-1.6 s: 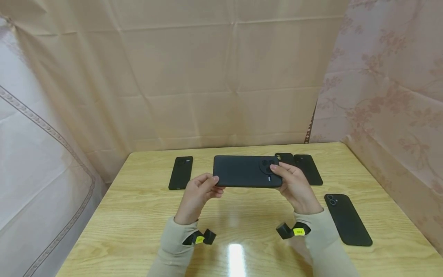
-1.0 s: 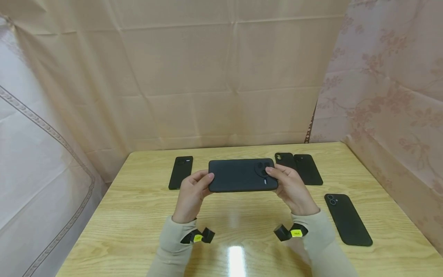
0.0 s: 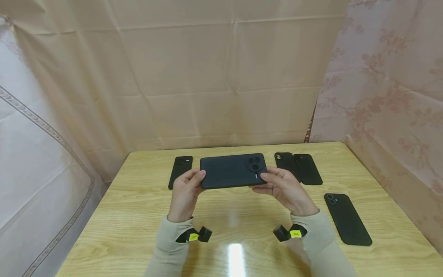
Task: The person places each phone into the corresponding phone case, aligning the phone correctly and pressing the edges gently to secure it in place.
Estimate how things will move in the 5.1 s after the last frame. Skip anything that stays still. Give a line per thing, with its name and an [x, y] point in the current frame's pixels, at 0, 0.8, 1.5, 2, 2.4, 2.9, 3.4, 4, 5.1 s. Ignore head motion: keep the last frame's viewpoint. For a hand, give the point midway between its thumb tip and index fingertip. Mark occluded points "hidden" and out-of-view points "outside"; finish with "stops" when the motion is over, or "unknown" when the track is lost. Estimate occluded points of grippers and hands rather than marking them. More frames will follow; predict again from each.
black cased phone with round camera module: [233, 171] [234, 171] [234, 171] [236, 170] [236, 168] [238, 166] [241, 165] [242, 169] [238, 184]
left hand: [207, 171] [209, 171] [209, 171] [210, 172] [211, 172] [214, 171] [219, 173] [221, 172] [226, 183]
right hand: [258, 173] [257, 174] [257, 175] [259, 172] [258, 168] [245, 173] [247, 170] [249, 172] [247, 181]

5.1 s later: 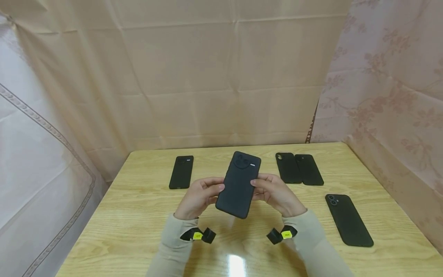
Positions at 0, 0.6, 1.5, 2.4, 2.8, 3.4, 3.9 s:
black cased phone with round camera module: [239, 184] [237, 173] [236, 163] [237, 169] stops
left hand: [226, 183] [226, 176] [227, 168] [229, 173] stops
right hand: [248, 181] [251, 172] [248, 163] [248, 169] stops

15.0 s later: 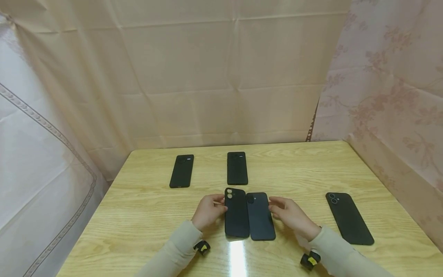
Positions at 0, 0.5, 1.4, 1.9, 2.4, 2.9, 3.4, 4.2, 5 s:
black phone case with dual camera cutouts: [237, 212] [237, 213] [236, 213] [237, 213] [237, 210] [236, 205] [235, 195] [229, 174] [232, 174]
dark dual-camera phone: [260, 216] [260, 216] [260, 215] [260, 214] [260, 212] [259, 208] [260, 197] [256, 177] [256, 175]
left hand: [227, 202] [228, 203] [227, 204] [227, 204] [229, 200] [227, 195] [224, 186] [218, 167] [221, 167]
right hand: [270, 202] [273, 200] [271, 200] [266, 202] [266, 204] [264, 201] [265, 187] [262, 167] [263, 165]

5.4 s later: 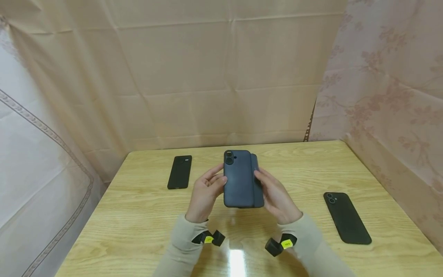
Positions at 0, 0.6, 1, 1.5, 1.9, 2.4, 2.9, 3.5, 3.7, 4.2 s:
dark dual-camera phone: [255, 181] [244, 182] stops
left hand: [226, 171] [230, 172] [230, 172] [230, 174] [231, 174] [230, 173] [228, 162] stops
right hand: [254, 168] [249, 172] [249, 171] [250, 171] [250, 171] [250, 171] [247, 173] stops

